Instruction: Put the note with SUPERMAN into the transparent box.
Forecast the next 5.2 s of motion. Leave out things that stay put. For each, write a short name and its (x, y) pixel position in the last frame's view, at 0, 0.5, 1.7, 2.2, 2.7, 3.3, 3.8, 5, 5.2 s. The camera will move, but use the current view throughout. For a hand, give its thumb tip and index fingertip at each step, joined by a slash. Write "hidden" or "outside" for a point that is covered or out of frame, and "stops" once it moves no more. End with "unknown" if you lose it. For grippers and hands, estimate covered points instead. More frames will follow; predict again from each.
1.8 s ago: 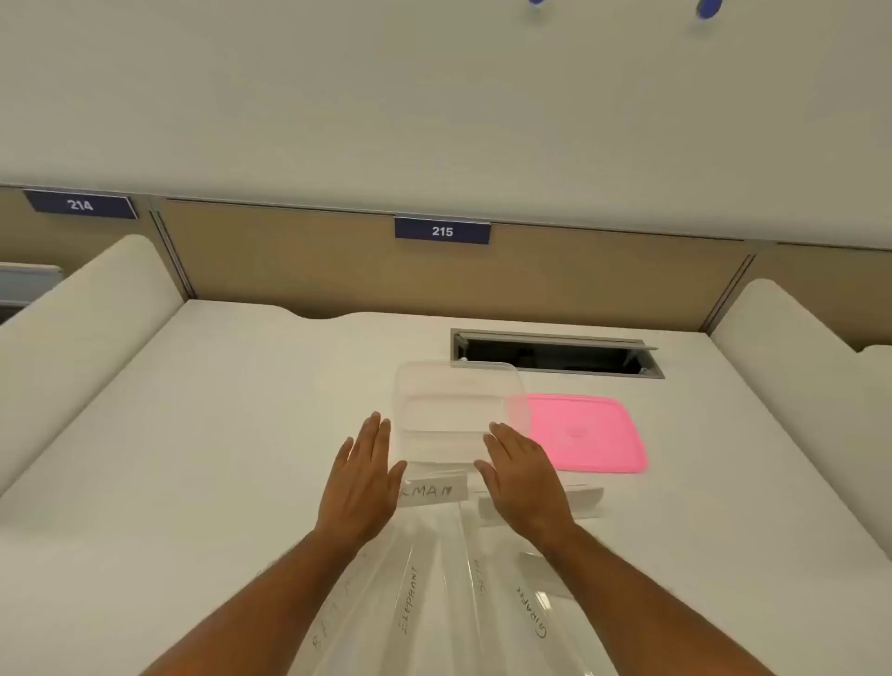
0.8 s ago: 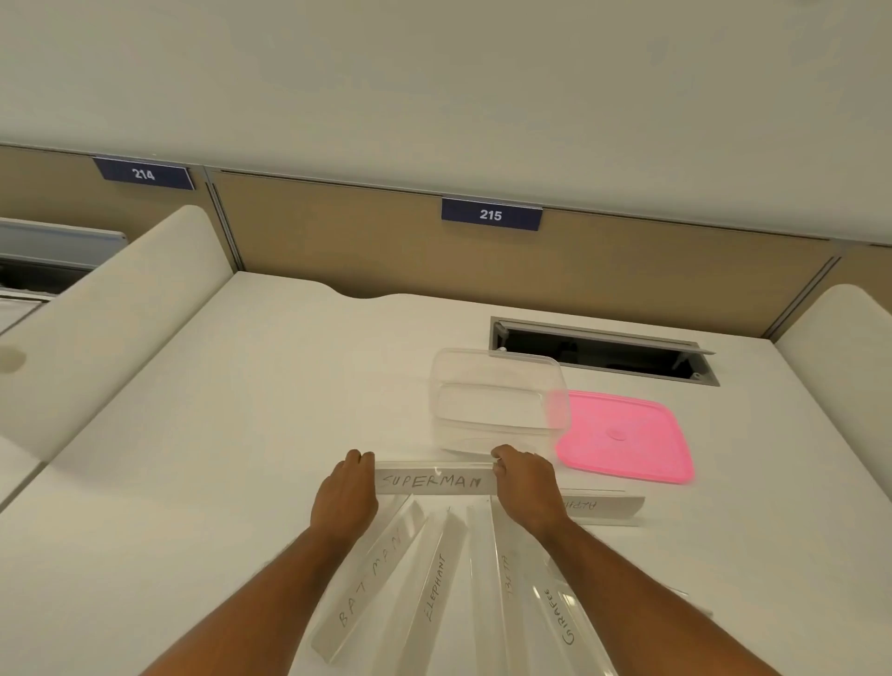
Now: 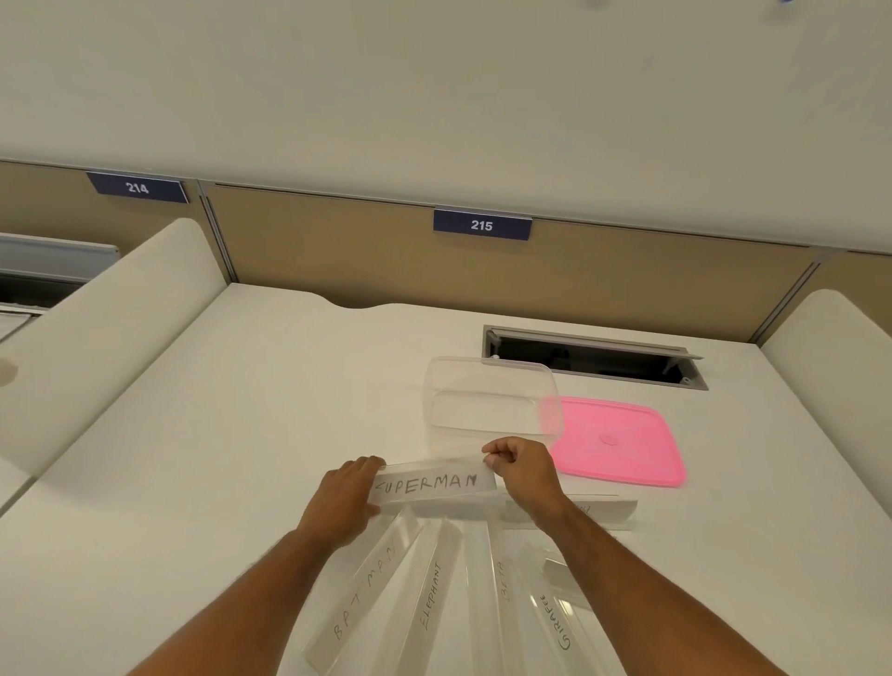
SUPERMAN note in clear holder: (432, 482) (442, 481) (500, 398) (503, 388) (496, 397) (490, 414) (487, 422) (488, 429) (482, 432)
left hand: (381, 508)/(385, 467) (391, 496)/(397, 455) (457, 413)/(448, 378) (463, 403)/(469, 366) (457, 412)/(462, 381) (449, 421)/(449, 405) (444, 425)/(446, 411) (450, 426)/(455, 410) (457, 413)/(473, 399)
right hand: (492, 460)/(485, 453) (486, 484)/(498, 459) (538, 420)/(539, 389) (541, 411)/(535, 383) (530, 410)/(529, 394) (524, 423)/(532, 414) (529, 423)/(530, 418) (532, 420)/(526, 419) (534, 412)/(523, 409)

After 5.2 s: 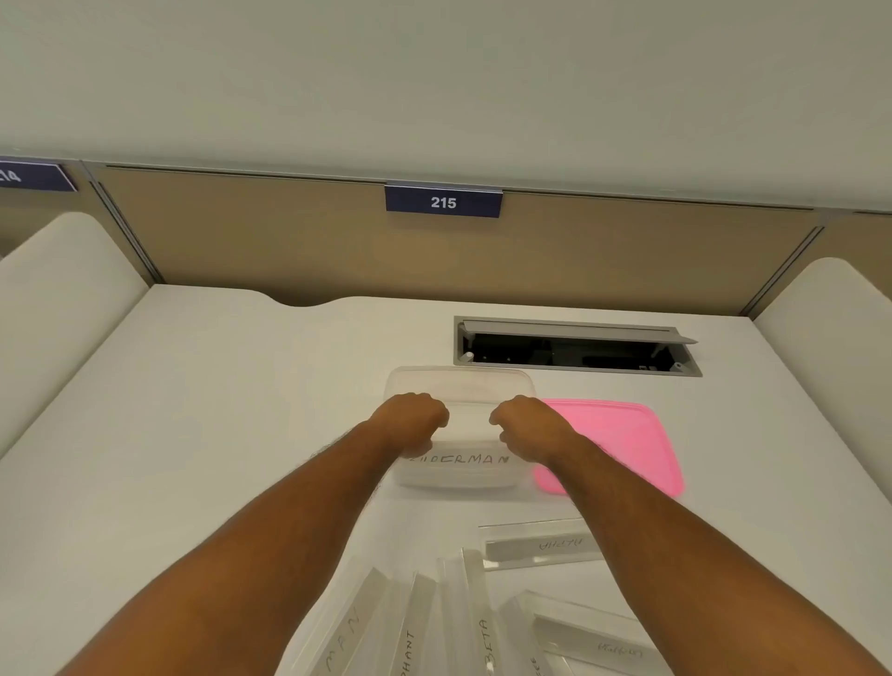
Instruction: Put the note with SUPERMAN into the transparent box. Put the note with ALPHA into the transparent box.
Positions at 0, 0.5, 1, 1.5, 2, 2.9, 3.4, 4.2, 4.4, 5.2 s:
ALPHA note in clear holder: (556, 545) (556, 545) (556, 545) (556, 545) (571, 545) (519, 523) (502, 472) (483, 468) (481, 470) (472, 413)
left hand: (426, 437)/(444, 416) (458, 431)/(470, 421) (496, 520)/(495, 494) (478, 536)/(485, 539) (490, 536)/(486, 533) (496, 489)/(496, 493) (510, 526)/(483, 472) (459, 515)/(455, 460) (450, 505)/(454, 455) (432, 426)/(444, 383)
right hand: (514, 428)/(502, 423) (502, 434)/(494, 428) (505, 486)/(505, 489) (516, 543)/(506, 530) (524, 553)/(505, 551) (508, 453)/(509, 454) (537, 430)/(538, 420) (526, 467)/(518, 419) (523, 491)/(516, 442) (516, 424)/(515, 398)

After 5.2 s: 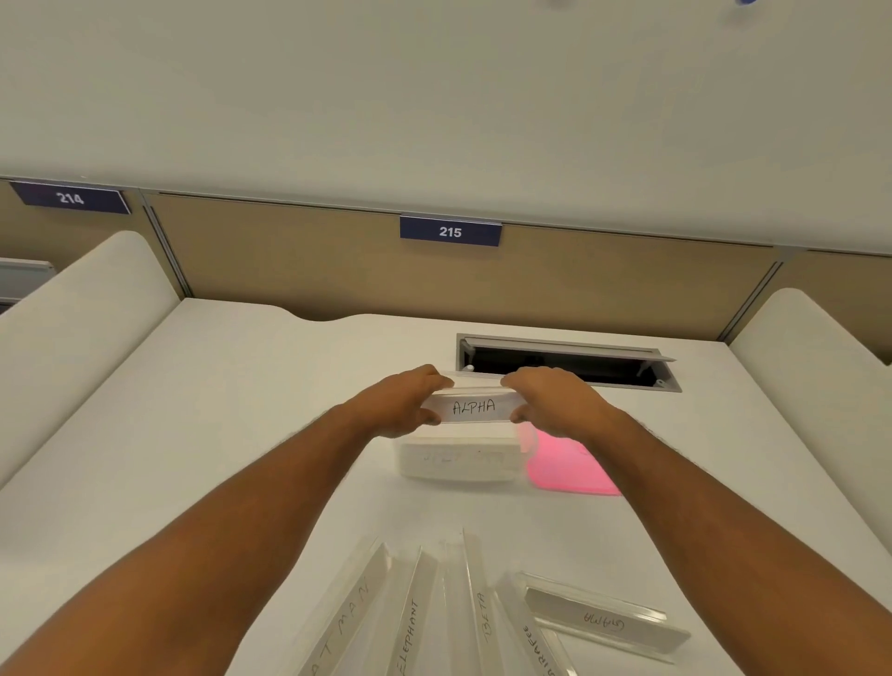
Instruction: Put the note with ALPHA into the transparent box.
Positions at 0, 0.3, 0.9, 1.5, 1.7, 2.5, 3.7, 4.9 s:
ALPHA note in clear holder: (474, 406) (470, 400) (465, 404) (462, 413) (461, 417) (460, 424) stops
left hand: (438, 416)/(449, 380) (436, 410)/(441, 377) (434, 411)/(430, 389) (425, 413)/(423, 404) (424, 416)/(424, 408) (418, 422)/(424, 414) (436, 411)/(437, 408) (504, 548)/(502, 531)
right hand: (511, 415)/(511, 393) (509, 405)/(509, 391) (502, 405)/(504, 397) (510, 408)/(502, 408) (512, 410)/(502, 413) (506, 423)/(495, 419) (505, 428)/(493, 413) (528, 575)/(523, 569)

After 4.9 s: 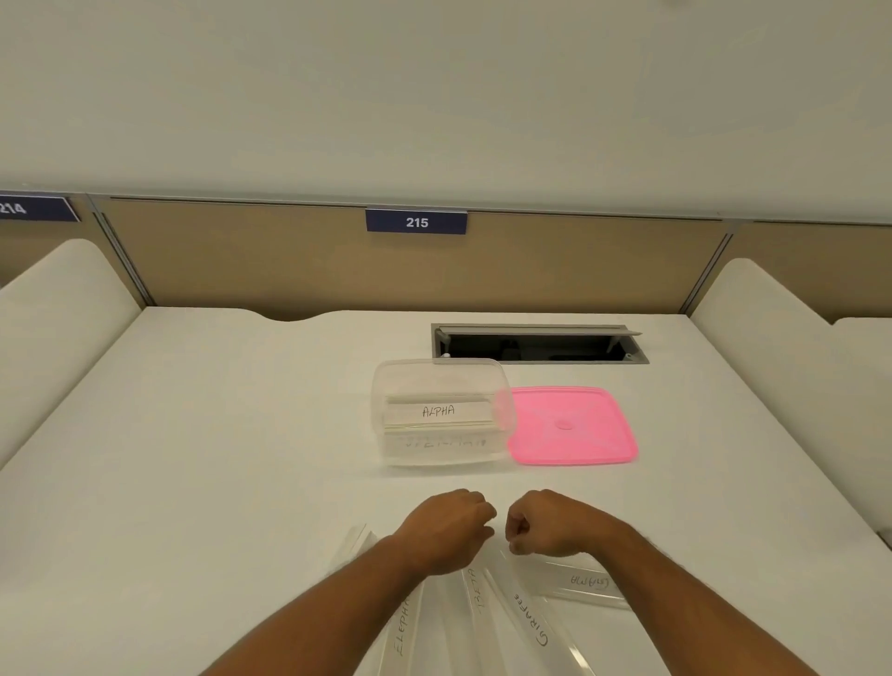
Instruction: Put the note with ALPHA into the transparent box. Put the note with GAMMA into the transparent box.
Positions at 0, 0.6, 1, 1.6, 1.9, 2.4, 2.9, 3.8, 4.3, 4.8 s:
GAMA note in clear holder: (588, 583) (598, 594) (599, 578) (576, 531) (539, 491) (514, 449) (501, 450) (481, 433) (460, 389) (448, 385)
left hand: (490, 522)/(488, 508) (482, 523)/(478, 509) (483, 515)/(480, 502) (490, 501)/(485, 481) (523, 503)/(500, 482) (513, 495)/(488, 449) (483, 484)/(471, 441) (456, 456)/(455, 409) (433, 410)/(433, 366) (415, 395)/(421, 358)
right hand: (515, 546)/(510, 541) (539, 598)/(526, 582) (552, 566)/(542, 561) (540, 476)/(542, 481) (546, 427)/(543, 424) (555, 419)/(551, 410) (544, 432)/(541, 394) (514, 454)/(500, 401) (493, 402)/(487, 371) (483, 386)/(474, 361)

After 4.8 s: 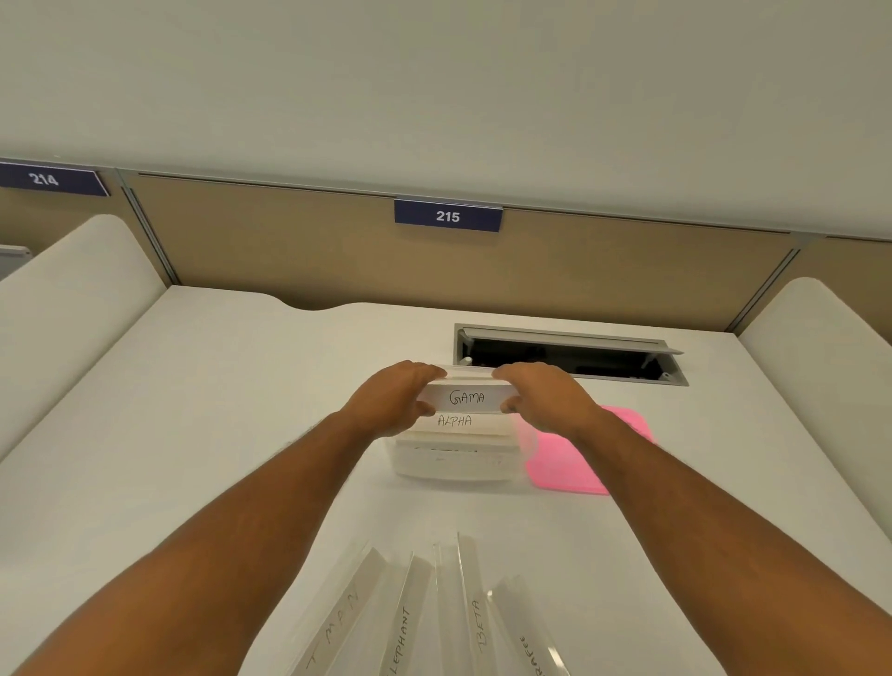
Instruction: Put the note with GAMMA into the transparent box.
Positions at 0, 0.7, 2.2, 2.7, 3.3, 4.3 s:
GAMA note in clear holder: (467, 397) (460, 401) (456, 417) stops
left hand: (431, 406)/(440, 367) (430, 407)/(433, 375) (421, 418)/(419, 404) (425, 412)/(421, 399) (424, 417)/(426, 398) (394, 493)/(398, 464)
right hand: (504, 403)/(497, 375) (493, 404)/(489, 385) (502, 409)/(494, 409) (500, 409)/(494, 408) (496, 413)/(491, 400) (477, 487)/(470, 465)

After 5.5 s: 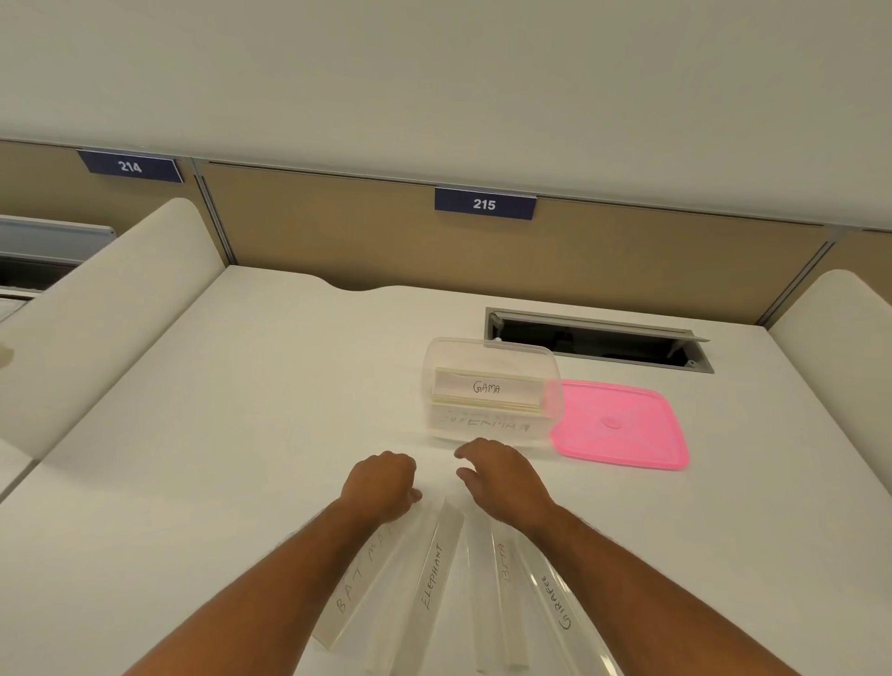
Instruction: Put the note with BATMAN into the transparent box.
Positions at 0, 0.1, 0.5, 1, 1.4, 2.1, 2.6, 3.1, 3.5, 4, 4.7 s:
BATMAN note in clear holder: (361, 573) (367, 561) (389, 528) (416, 501) (467, 437) (492, 419) (496, 404) (494, 384) (490, 373) (487, 393) (482, 415)
left hand: (418, 487)/(402, 481) (424, 477)/(407, 473) (439, 444)/(429, 445) (459, 456)/(456, 409) (469, 466)/(466, 412) (479, 445)/(481, 399) (482, 425)/(487, 378) (466, 403)/(468, 362) (463, 388)/(466, 347) (459, 401)/(465, 371) (453, 404)/(458, 385)
right hand: (462, 467)/(456, 451) (453, 470)/(448, 446) (435, 471)/(434, 444) (464, 450)/(463, 429) (521, 421)/(519, 402) (534, 414)/(538, 389) (525, 428)/(522, 387) (526, 403)/(522, 352) (519, 389)/(519, 353) (517, 406)/(516, 374) (528, 399)/(515, 394)

